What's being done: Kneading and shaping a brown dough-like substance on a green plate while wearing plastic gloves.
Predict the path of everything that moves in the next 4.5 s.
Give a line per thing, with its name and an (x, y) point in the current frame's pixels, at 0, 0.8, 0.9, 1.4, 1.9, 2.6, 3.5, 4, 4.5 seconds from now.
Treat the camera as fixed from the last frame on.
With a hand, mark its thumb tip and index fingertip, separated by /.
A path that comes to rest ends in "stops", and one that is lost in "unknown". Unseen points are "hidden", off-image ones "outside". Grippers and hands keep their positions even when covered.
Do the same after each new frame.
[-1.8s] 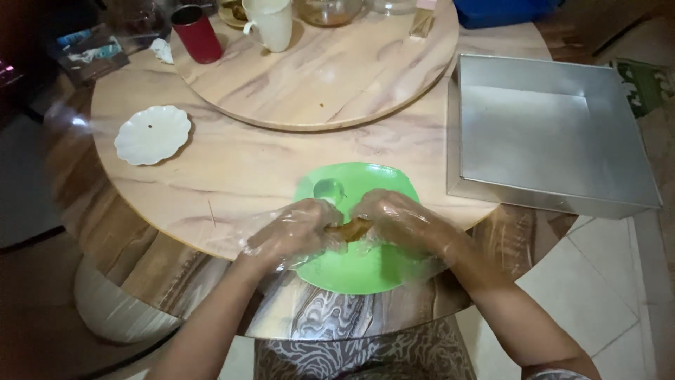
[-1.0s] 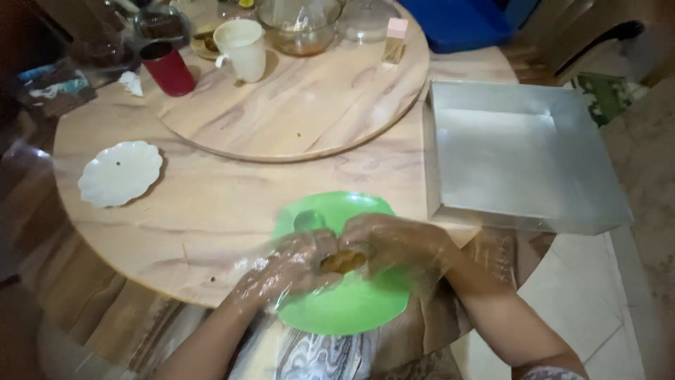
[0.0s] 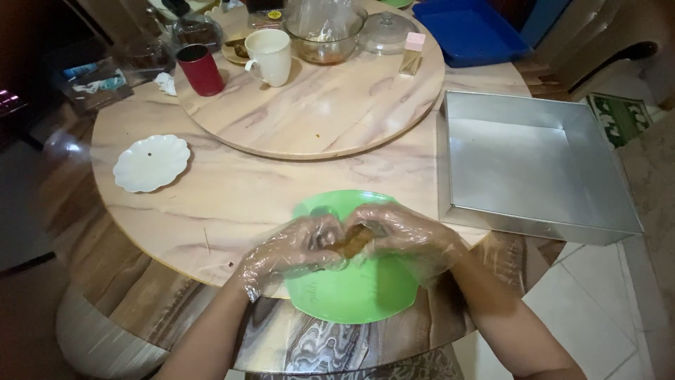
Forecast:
brown dough: (351, 244) (344, 258) (342, 257) (325, 251) (326, 247) (326, 251) (351, 254) (347, 249) (346, 247)
left hand: (341, 262)/(343, 244) (329, 273)/(342, 256) (330, 272)/(343, 256) (314, 268)/(322, 250) (328, 256)/(332, 245) (327, 245)/(335, 239) (348, 257)/(350, 249) (354, 251)/(341, 240) (348, 248)/(349, 244)
right hand: (360, 246)/(338, 222) (356, 263)/(348, 255) (357, 264)/(348, 257) (342, 264)/(342, 254) (348, 252)/(351, 250) (343, 275)/(347, 266) (364, 257)/(360, 258) (356, 252)/(359, 254) (352, 248)/(354, 252)

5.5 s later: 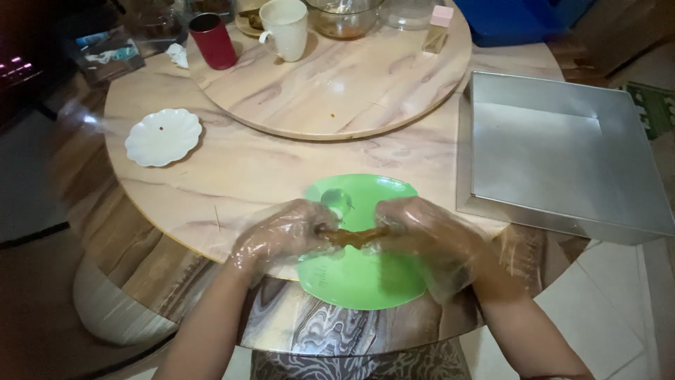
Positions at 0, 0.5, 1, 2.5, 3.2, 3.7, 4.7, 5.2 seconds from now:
brown dough: (353, 239) (360, 240) (354, 243) (348, 246) (336, 253) (333, 245) (351, 249) (351, 247)
left hand: (332, 246)/(338, 237) (365, 278)/(364, 236) (357, 259)/(359, 241) (337, 252)/(352, 235) (340, 270)/(358, 214) (344, 260)/(364, 228) (346, 255)/(355, 239) (347, 258)/(359, 237)
right hand: (376, 244)/(376, 235) (363, 276)/(351, 221) (360, 254)/(355, 240) (366, 261)/(353, 238) (359, 258)/(333, 235) (351, 242)/(326, 232) (372, 249)/(380, 248) (370, 248)/(368, 247)

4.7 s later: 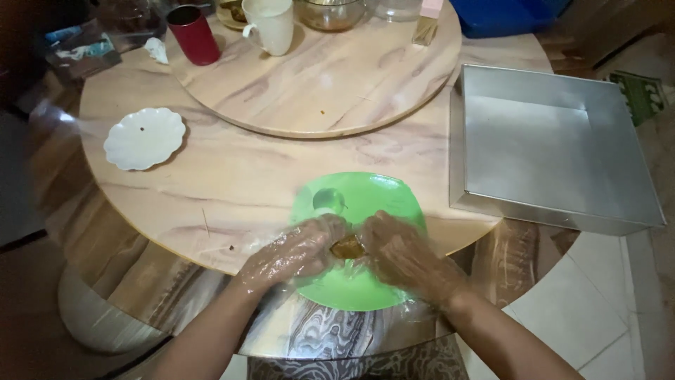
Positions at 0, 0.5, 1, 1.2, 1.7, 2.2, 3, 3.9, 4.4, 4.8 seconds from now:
brown dough: (347, 248) (347, 247) (357, 244) (361, 244) (346, 239) (337, 225) (352, 237) (336, 241) stops
left hand: (342, 254)/(352, 238) (344, 258)/(356, 237) (356, 259)/(345, 249) (351, 258)/(357, 239) (345, 257)/(355, 231) (348, 242)/(352, 221) (349, 258)/(351, 220) (334, 272)/(351, 240) (332, 253)/(344, 232) (329, 243)/(338, 232)
right hand: (369, 247)/(376, 245) (367, 248)/(365, 247) (518, 144)/(490, 140) (462, 160)/(451, 143) (367, 235)/(364, 218) (349, 236)/(346, 231) (381, 253)/(364, 240) (357, 264)/(348, 243) (354, 239)/(352, 240) (338, 238)/(339, 242)

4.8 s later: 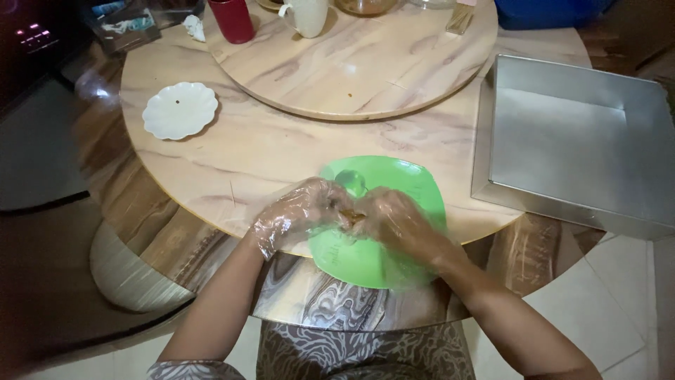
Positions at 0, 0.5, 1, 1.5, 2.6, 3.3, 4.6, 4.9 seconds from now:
brown dough: (352, 217) (349, 214) (370, 226) (376, 224) (369, 221) (367, 211) (358, 216) (355, 208)
left hand: (348, 220)/(357, 211) (345, 218)/(359, 208) (378, 242)/(382, 215) (373, 234)/(370, 217) (361, 234)/(363, 215) (354, 216)/(355, 210) (354, 237)/(366, 208) (355, 227)/(363, 206)
right hand: (356, 217)/(357, 222) (362, 215)/(352, 206) (392, 225)/(378, 220) (399, 232)/(389, 222) (389, 242)/(390, 230) (386, 207)/(384, 219) (382, 229)/(371, 210) (378, 204)/(371, 209)

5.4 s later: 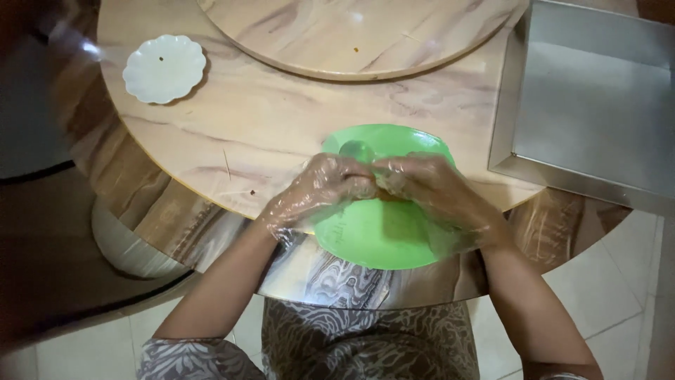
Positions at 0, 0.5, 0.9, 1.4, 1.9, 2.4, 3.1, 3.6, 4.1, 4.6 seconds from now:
brown dough: (384, 192) (390, 193) (392, 190) (362, 188) (369, 192) (367, 193) (379, 194) (393, 200) (377, 196) (393, 183)
left hand: (374, 185)/(379, 175) (370, 202)/(379, 185) (379, 194)/(376, 184) (360, 198)/(365, 178) (356, 207)/(355, 191) (358, 208)/(361, 194) (374, 204)/(380, 182) (383, 209)/(390, 179) (379, 208)/(379, 184) (376, 194)/(379, 184)
right hand: (393, 176)/(376, 157) (421, 210)/(407, 191) (415, 193)/(396, 194) (389, 195)/(385, 192) (398, 197)/(396, 200) (414, 222)/(409, 190) (401, 207)/(390, 188) (411, 195)/(403, 172) (399, 208)/(390, 193) (393, 193)/(386, 169)

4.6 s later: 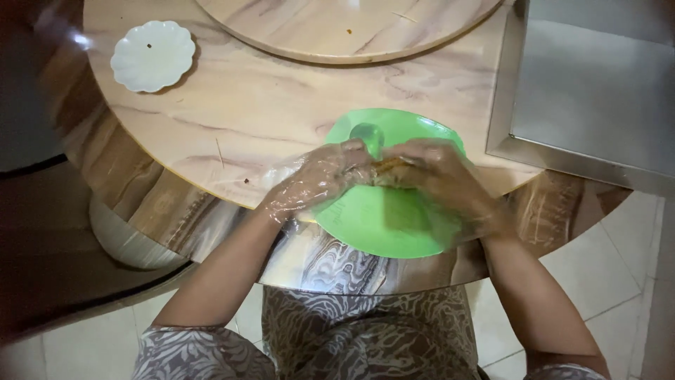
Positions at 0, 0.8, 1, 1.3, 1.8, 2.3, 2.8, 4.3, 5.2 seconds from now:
brown dough: (388, 167) (388, 180) (387, 179) (365, 190) (350, 189) (348, 181) (357, 168) (365, 173) (346, 191)
left hand: (371, 178)/(375, 168) (377, 178)/(383, 169) (378, 173)/(382, 168) (364, 158)/(363, 136) (317, 147)/(319, 127) (345, 188)/(352, 158) (347, 172)/(351, 168) (356, 178)/(361, 162) (446, 244)/(429, 169)
right hand: (388, 177)/(382, 153) (402, 168)/(395, 164) (406, 178)/(390, 154) (389, 198)/(376, 168) (361, 177)/(356, 173) (373, 199)/(354, 159) (381, 164)/(377, 160) (391, 187)/(376, 168) (433, 71)/(455, 43)

